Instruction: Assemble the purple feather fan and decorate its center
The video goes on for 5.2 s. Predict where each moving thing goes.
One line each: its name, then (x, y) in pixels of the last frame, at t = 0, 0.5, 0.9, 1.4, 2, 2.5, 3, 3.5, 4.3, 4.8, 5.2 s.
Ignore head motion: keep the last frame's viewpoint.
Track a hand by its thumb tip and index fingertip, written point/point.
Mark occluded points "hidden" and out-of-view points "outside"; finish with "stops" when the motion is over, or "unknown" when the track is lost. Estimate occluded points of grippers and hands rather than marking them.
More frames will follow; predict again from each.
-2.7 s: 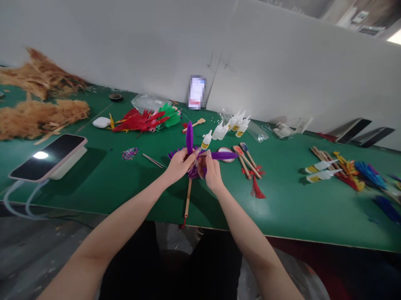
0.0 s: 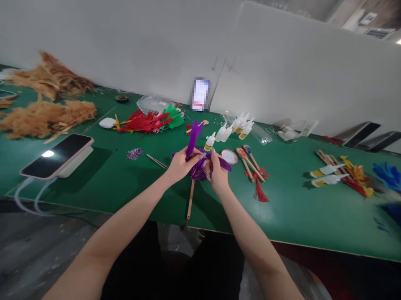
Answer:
single purple feather: (224, 164) (223, 160) (223, 155) (223, 153) (222, 153) (227, 152) stops
left hand: (202, 155)/(201, 156) (203, 153)/(194, 157) (204, 156)/(194, 156) (204, 161)/(195, 159) (199, 164)/(192, 161) (202, 154)/(196, 162) (200, 151)/(198, 160) (203, 159)/(194, 161) (203, 160)/(197, 163) (202, 156)/(200, 164) (203, 156)/(199, 164)
right hand: (214, 150)/(209, 168) (207, 157)/(208, 156) (209, 154)/(209, 155) (209, 153)/(212, 159) (209, 153)/(210, 160) (213, 151)/(213, 158) (211, 152)/(212, 159) (211, 151)/(213, 158) (215, 148)/(212, 158) (213, 149)/(213, 161) (213, 150)/(212, 163)

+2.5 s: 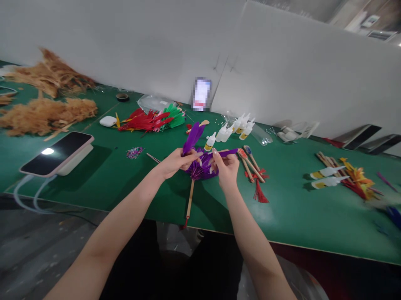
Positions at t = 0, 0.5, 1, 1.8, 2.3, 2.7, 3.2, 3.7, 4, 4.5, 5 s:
small bunch of purple feathers: (194, 138) (196, 140) (194, 139) (194, 139) (197, 141) (196, 140) (198, 142) (200, 146) (203, 147) (204, 151) (203, 152)
single purple feather: (227, 152) (226, 153) (225, 153) (227, 150) (226, 152) (226, 153) (226, 152) (223, 152) (221, 153) (219, 152) (217, 152)
left hand: (202, 154)/(196, 162) (200, 151)/(198, 160) (203, 159)/(194, 161) (203, 160)/(197, 163) (202, 156)/(200, 164) (203, 156)/(199, 164) (202, 157)/(202, 164) (207, 169)/(197, 171) (208, 165)/(197, 172) (206, 175)/(193, 171) (205, 171)/(194, 171)
right hand: (213, 151)/(213, 158) (211, 152)/(212, 158) (211, 151)/(213, 158) (215, 148)/(212, 158) (214, 149)/(213, 161) (213, 150)/(212, 163) (214, 149)/(213, 163) (209, 152)/(211, 164) (208, 153)/(210, 163) stops

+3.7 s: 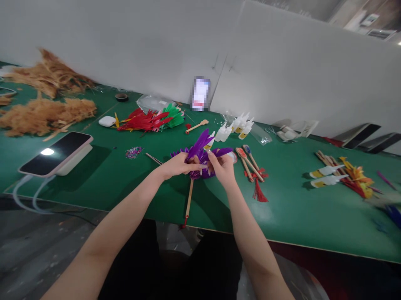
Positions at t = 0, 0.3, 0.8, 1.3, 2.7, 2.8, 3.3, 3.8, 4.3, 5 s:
small bunch of purple feathers: (199, 146) (201, 147) (203, 150) (202, 151) (201, 152) (201, 152) (200, 154) stops
single purple feather: (221, 152) (220, 152) (218, 151) (216, 152) (214, 153) stops
left hand: (206, 168)/(196, 170) (207, 164)/(196, 171) (205, 174)/(192, 170) (204, 171)/(192, 170) (203, 170)/(195, 170) (203, 171)/(195, 172) (199, 173)/(198, 174) (199, 174)/(195, 174) (198, 174)/(193, 175) (201, 180)/(187, 175)
right hand: (208, 151)/(210, 163) (207, 153)/(208, 162) (205, 154)/(208, 164) stops

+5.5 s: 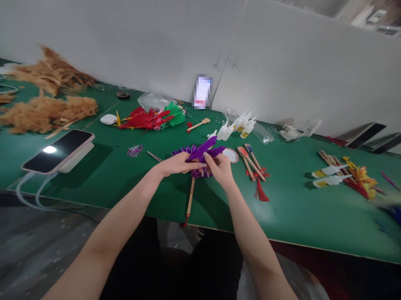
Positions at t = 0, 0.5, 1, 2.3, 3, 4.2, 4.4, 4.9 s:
small bunch of purple feathers: (202, 149) (206, 151) (205, 149) (201, 141) (206, 148) (199, 145) (201, 144) (198, 138)
single purple feather: (216, 152) (217, 151) (218, 151) (219, 151) (219, 151) (220, 162) stops
left hand: (206, 166)/(195, 171) (207, 169)/(195, 171) (207, 168)/(196, 170) (205, 158)/(202, 171) (206, 163)/(200, 175) (205, 160)/(200, 164) (205, 159)/(198, 166) (203, 152)/(194, 174)
right hand: (204, 154)/(205, 162) (207, 153)/(209, 162) (207, 153)/(208, 161) (207, 152)/(206, 159) (207, 152)/(208, 162) (208, 152)/(206, 172) (210, 151)/(206, 172) (211, 150)/(210, 171)

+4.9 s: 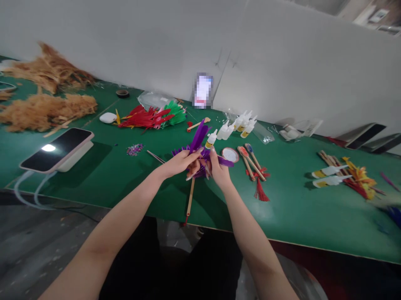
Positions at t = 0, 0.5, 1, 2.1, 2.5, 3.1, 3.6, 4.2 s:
small bunch of purple feathers: (199, 137) (206, 144) (201, 142) (201, 141) (207, 144) (192, 133) (195, 138) (188, 132)
single purple feather: (224, 162) (225, 162) (223, 164) (222, 164) (226, 160) (231, 157) (225, 162) (227, 162)
left hand: (203, 152)/(194, 174) (205, 159)/(199, 174) (205, 155)/(199, 166) (207, 153)/(201, 158) (205, 156)/(204, 155) (200, 146)/(196, 158) (204, 149)/(194, 159) (195, 142)/(193, 156)
right hand: (211, 150)/(210, 171) (211, 150)/(210, 169) (211, 150)/(210, 170) (211, 150)/(208, 169) (215, 146)/(211, 170) (223, 143)/(218, 167) (214, 146)/(211, 171) (212, 148)/(211, 167)

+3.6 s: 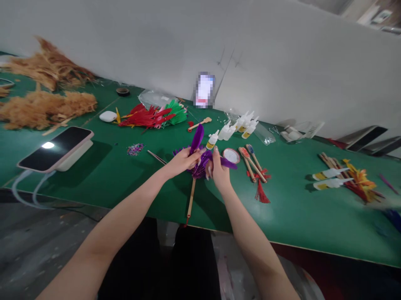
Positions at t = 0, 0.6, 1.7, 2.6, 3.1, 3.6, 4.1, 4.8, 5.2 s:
small bunch of purple feathers: (197, 139) (190, 132) (198, 146) (209, 152) (198, 133) (168, 122) (174, 125) (174, 124) (160, 119)
single purple feather: (227, 163) (229, 163) (238, 176) (231, 155) (227, 143) (221, 146) (225, 163) (229, 165) (241, 160)
left hand: (206, 151)/(196, 160) (196, 143)/(195, 157) (205, 166)/(189, 175) (206, 169)/(193, 176) (199, 150)/(190, 160) (170, 133)/(171, 142) (176, 136)/(176, 143) (176, 136)/(176, 144) (166, 130)/(169, 137)
right hand: (216, 148)/(213, 173) (214, 149)/(213, 169) (236, 178)/(240, 186) (208, 147)/(210, 155) (220, 145)/(218, 155) (219, 146)/(219, 158) (217, 172)/(227, 165) (229, 176)/(232, 174) (235, 169)/(238, 167)

